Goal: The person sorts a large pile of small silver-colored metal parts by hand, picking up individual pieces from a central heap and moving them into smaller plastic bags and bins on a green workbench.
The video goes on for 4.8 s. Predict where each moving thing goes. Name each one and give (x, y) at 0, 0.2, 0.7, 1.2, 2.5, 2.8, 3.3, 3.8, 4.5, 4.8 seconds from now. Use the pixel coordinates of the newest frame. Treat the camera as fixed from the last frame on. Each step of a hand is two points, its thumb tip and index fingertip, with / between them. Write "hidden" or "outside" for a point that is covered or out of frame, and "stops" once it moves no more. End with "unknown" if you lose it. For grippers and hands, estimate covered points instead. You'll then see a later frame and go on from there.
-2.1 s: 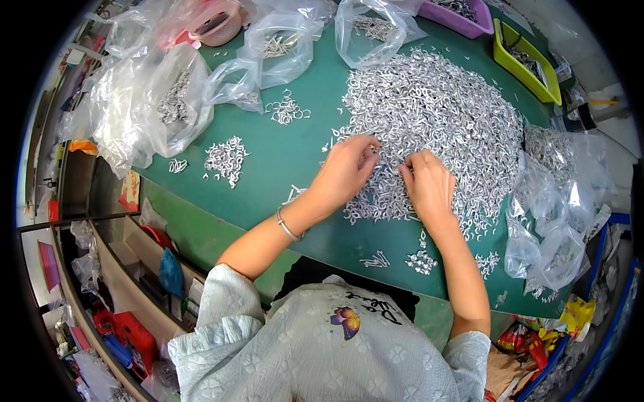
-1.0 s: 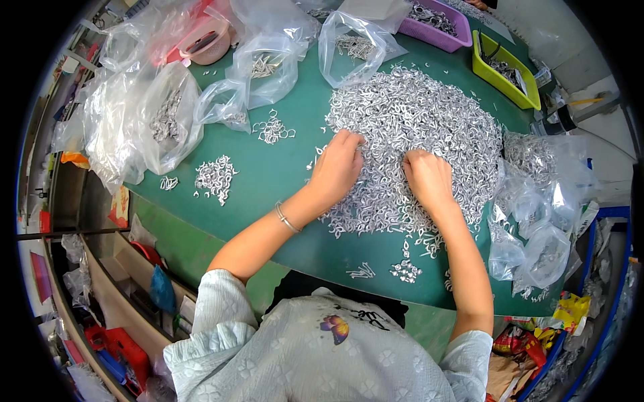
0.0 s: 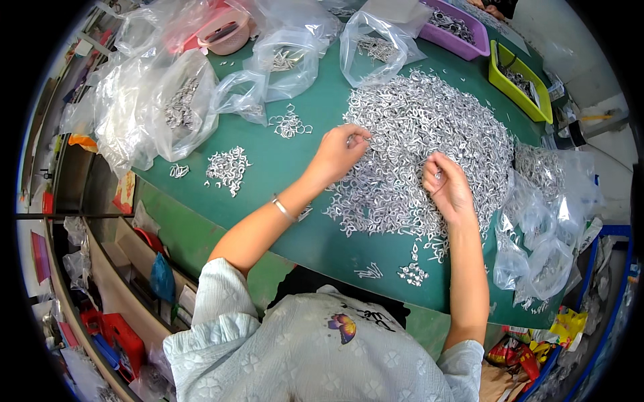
left hand: (366, 146)/(367, 137) (377, 147)/(375, 134) (377, 144)/(377, 134) (371, 170)/(373, 174) (345, 123)/(347, 122) (329, 160)/(322, 150) (328, 165)/(322, 159) (344, 171)/(347, 172) (369, 201)/(367, 190) (366, 200)/(365, 190)
right hand: (436, 154)/(427, 155) (396, 151)/(395, 144) (392, 143)/(398, 144) (380, 166)/(379, 163) (380, 153)/(385, 143) (384, 150)/(390, 143) (416, 146)/(414, 145) (418, 170)/(423, 168) (438, 171)/(430, 176) (398, 198)/(401, 195)

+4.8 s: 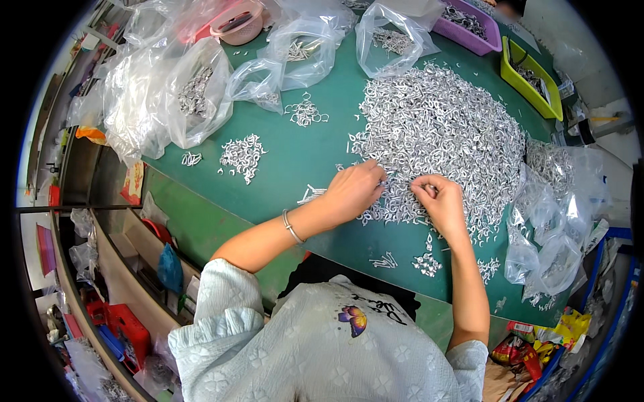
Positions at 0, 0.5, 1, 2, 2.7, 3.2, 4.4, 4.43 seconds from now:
left hand: (381, 189)/(381, 180) (390, 184)/(391, 179) (375, 169)/(379, 165) (372, 172)/(371, 174) (377, 181)/(391, 177) (379, 186)/(394, 169) (342, 172)/(341, 164) (344, 173)/(343, 165)
right hand: (413, 188)/(415, 186) (409, 182)/(410, 174) (418, 173)/(428, 177) (386, 168)/(389, 171) (430, 158)/(421, 170) (386, 190)/(385, 185) (416, 184)/(412, 181) (412, 184)/(408, 181)

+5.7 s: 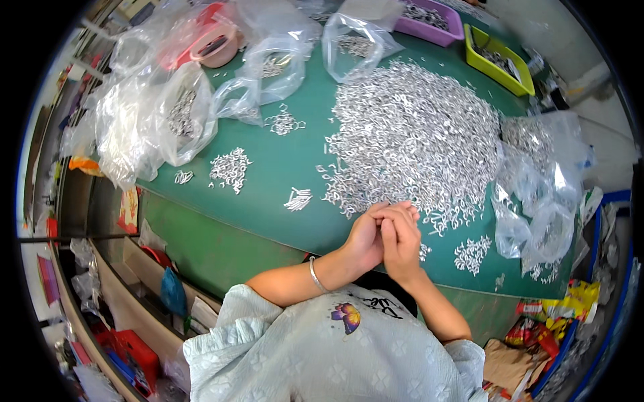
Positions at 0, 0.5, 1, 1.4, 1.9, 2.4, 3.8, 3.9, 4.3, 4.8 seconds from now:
small bunch of silver metal parts: (424, 252) (424, 252) (406, 248) (388, 282) (380, 279) (486, 259) hidden hidden hidden hidden
left hand: (387, 202)/(406, 205) (398, 226)/(407, 234) (397, 265)/(408, 275) (387, 255)/(406, 264) (388, 268)/(395, 274) (500, 251)/(502, 258) (276, 281)/(283, 280) (277, 282)/(283, 280) (349, 278)/(363, 273) (354, 248)/(361, 241)
right hand: (390, 218)/(380, 213) (443, 244)/(442, 234) (404, 263)/(409, 240) (394, 277)/(394, 258) (412, 291)/(413, 286) (512, 272)/(515, 266) (446, 264)/(447, 258) (420, 261)/(422, 251) (385, 259)/(387, 241) (420, 211)/(422, 199)

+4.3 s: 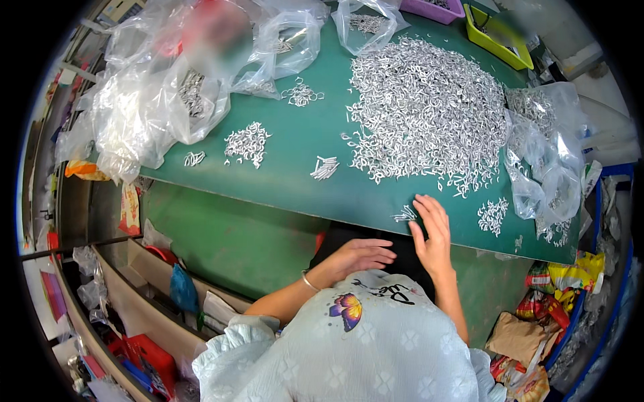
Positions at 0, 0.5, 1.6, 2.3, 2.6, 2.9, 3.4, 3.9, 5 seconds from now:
left hand: (376, 248)/(388, 243) (384, 214)/(391, 206) (426, 179)/(429, 170) (422, 177)/(425, 169) (424, 176)/(426, 171) (426, 177)/(432, 171) (412, 222)/(422, 207) (408, 226)/(421, 217) (407, 158)/(422, 146)
right hand: (413, 224)/(414, 205) (441, 176)/(442, 164) (460, 171)/(464, 160) (466, 167)/(469, 162) (451, 161)/(455, 153) (469, 167)/(470, 165) (462, 176)/(463, 169) (471, 164)/(474, 160) (477, 169)/(480, 166)

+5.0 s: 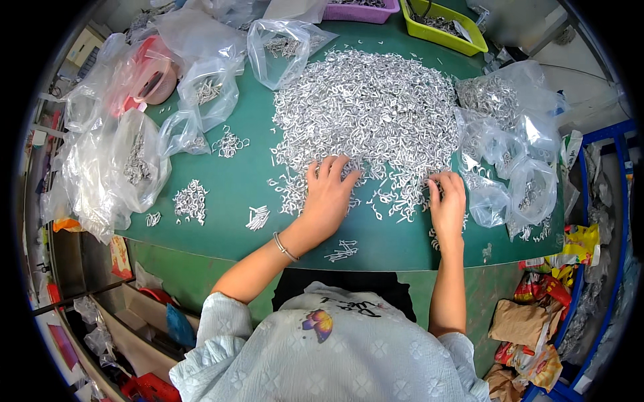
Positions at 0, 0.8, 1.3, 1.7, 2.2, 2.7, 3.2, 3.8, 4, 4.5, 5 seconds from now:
small silver metal loop: hidden hidden (413, 203) (403, 204) (238, 199) (160, 213) hidden hidden hidden hidden hidden
left hand: (346, 187)/(360, 172) (401, 191)/(410, 182) (405, 203)/(412, 197) (398, 211)/(406, 197) (233, 203)/(235, 197) (158, 217)/(156, 215) (251, 181)/(249, 164) (341, 178)/(346, 165) (334, 167)/(339, 155) (346, 216)/(352, 209) (355, 259)/(365, 246)
right hand: (429, 182)/(432, 178) (424, 190)/(425, 183) (415, 210)/(417, 197) (406, 212)/(407, 207) (382, 226)/(380, 219) (391, 218)/(387, 212) (381, 186)/(389, 164) (391, 160)/(391, 149) (384, 158)/(384, 152) (374, 233)/(378, 231) (387, 216)/(387, 210)

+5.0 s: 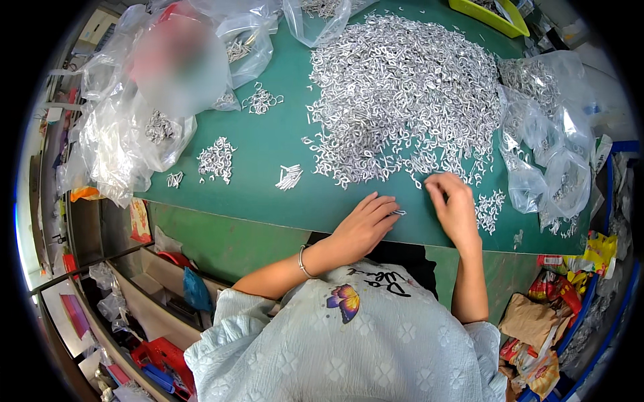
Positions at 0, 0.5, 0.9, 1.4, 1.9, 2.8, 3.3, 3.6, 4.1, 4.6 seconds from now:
left hand: (388, 230)/(400, 217) (373, 175)/(378, 157) (382, 172)/(381, 166) (371, 162)/(374, 145) (387, 180)/(396, 161) (401, 159)/(413, 143) (398, 130)/(411, 113) (394, 159)/(409, 145) (390, 125)/(391, 117) (401, 131)/(403, 122)
right hand: (425, 188)/(426, 181) (420, 168)/(421, 158) (402, 146)/(405, 123) (409, 155)/(406, 145) (450, 149)/(452, 136) (461, 143)/(455, 137) (459, 141)/(460, 135) (442, 131)/(444, 122) (424, 155)/(426, 140) (411, 139)/(408, 117)

